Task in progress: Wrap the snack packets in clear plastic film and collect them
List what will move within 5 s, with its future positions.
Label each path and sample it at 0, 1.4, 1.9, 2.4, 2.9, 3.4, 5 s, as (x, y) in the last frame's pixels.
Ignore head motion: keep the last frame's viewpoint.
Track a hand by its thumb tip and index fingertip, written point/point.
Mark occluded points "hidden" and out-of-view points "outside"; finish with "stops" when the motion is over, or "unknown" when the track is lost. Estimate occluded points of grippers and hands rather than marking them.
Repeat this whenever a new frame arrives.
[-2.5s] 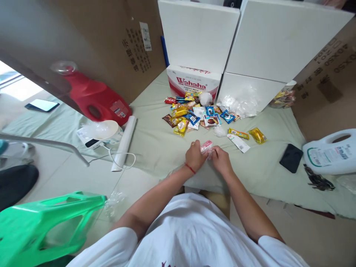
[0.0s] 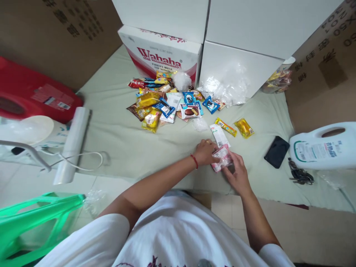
pink snack packets in clear film: (221, 157) (235, 164) (280, 116) (263, 94) (266, 97) stops
clear plastic film sheet: hidden hidden hidden hidden (204, 90) (171, 142) (167, 152)
left hand: (220, 161)/(217, 150) (233, 179)/(238, 172) (206, 152)/(212, 138) (141, 161)/(144, 160) (136, 165)/(142, 164) (150, 147)/(158, 153) (148, 151)/(153, 156)
right hand: (224, 164)/(226, 153) (237, 172)/(231, 168) (276, 114)/(281, 117) (273, 87)/(269, 86) (211, 88)/(210, 87) (169, 149)/(173, 151) (175, 147)/(180, 149)

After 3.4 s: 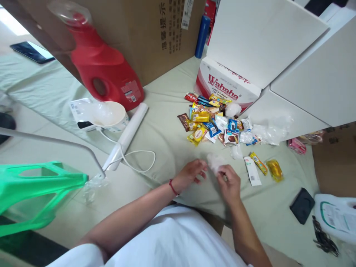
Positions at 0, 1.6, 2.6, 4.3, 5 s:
clear plastic film sheet: (216, 163) (216, 173) (209, 177) (226, 187) (246, 192)
left hand: (207, 164)/(205, 170) (207, 169)/(201, 172) (210, 166)/(204, 167) (213, 173)/(206, 173) (221, 175)/(222, 178)
right hand: (219, 171)/(218, 173) (230, 173)/(228, 174) (222, 179)/(218, 175) unknown

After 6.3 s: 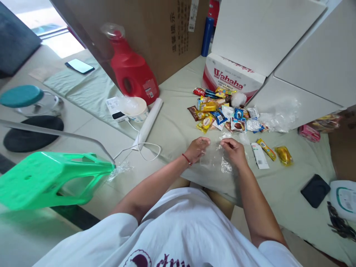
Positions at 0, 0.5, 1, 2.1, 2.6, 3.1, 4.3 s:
clear plastic film sheet: (217, 154) (215, 163) (213, 160) (224, 154) (218, 155) (221, 163) (219, 157)
left hand: (212, 140)/(209, 142) (198, 137)/(200, 136) (198, 147)/(199, 140) (198, 137)/(199, 143) (202, 134)/(203, 137) (204, 133)/(202, 125) (207, 150)/(210, 146)
right hand: (222, 142)/(221, 143) (224, 202)/(218, 199) (224, 160)/(226, 159) (254, 158)/(254, 162) (219, 167)/(215, 164) (201, 171)/(199, 157) (192, 165)/(191, 151)

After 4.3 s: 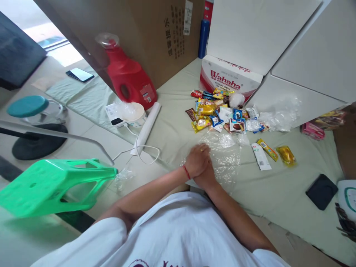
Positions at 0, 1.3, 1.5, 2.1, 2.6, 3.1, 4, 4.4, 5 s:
clear plastic film sheet: (219, 159) (212, 163) (212, 163) (212, 163) (212, 163) (212, 163) (212, 163) (212, 163) (211, 147)
blue snack packet: (216, 120) (216, 120) (216, 120) (216, 120) (216, 120) (216, 120) (209, 156) stops
blue snack packet: (238, 115) (238, 115) (238, 115) (235, 116) (233, 137) (206, 151) (209, 154) stops
left hand: (206, 153)/(209, 148) (198, 152)/(197, 139) (197, 152)/(197, 139) (197, 151)/(197, 139) (198, 152)/(198, 139) (198, 152)/(197, 139) (198, 152)/(197, 139) (189, 179)/(201, 170) (193, 147)/(188, 153)
right hand: (192, 169)/(191, 155) (212, 129)/(212, 132) (202, 101)/(199, 100) (235, 115)/(241, 118) (229, 140)/(236, 136) (212, 154)/(212, 149) (212, 161)/(208, 149) (223, 186)/(221, 176) (232, 154)/(232, 158)

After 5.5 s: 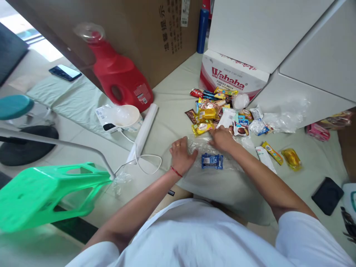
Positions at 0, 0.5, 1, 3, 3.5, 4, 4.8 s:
clear plastic film sheet: (212, 154) (212, 157) (207, 160) hidden (332, 139) stops
blue snack packet: (212, 162) (212, 162) (210, 160) hidden (332, 140) stops
blue snack packet: (212, 160) (212, 160) (210, 158) hidden (332, 138) stops
clear plastic film sheet: (257, 127) (257, 127) (257, 127) (257, 127) (257, 127) (249, 150) (227, 182)
left hand: (195, 150)/(188, 138) (199, 151)/(195, 146) (190, 154)/(192, 154) (192, 165)/(196, 163) (193, 165)/(197, 163) (204, 161)/(204, 165) (221, 173)/(217, 174)
right hand: (211, 141)/(211, 134) (214, 150)/(209, 150) (210, 172)/(203, 164) unknown

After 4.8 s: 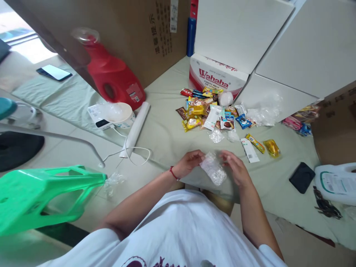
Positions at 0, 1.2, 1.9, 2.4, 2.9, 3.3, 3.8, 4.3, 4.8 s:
clear plastic film sheet: (213, 168) (214, 164) (209, 159) (212, 155) (213, 159) (210, 160) (209, 165) (200, 165) (206, 159)
left hand: (206, 158)/(204, 161) (201, 157)/(197, 158) (199, 156)/(195, 157) (193, 156)/(190, 157) (202, 164)/(199, 165) (202, 153)/(197, 155) (186, 143)/(183, 146) (182, 159)/(181, 152) (192, 141)/(190, 149)
right hand: (225, 159)/(221, 156) (226, 157)/(227, 159) (226, 152)/(227, 151) (233, 147)/(233, 147) unknown

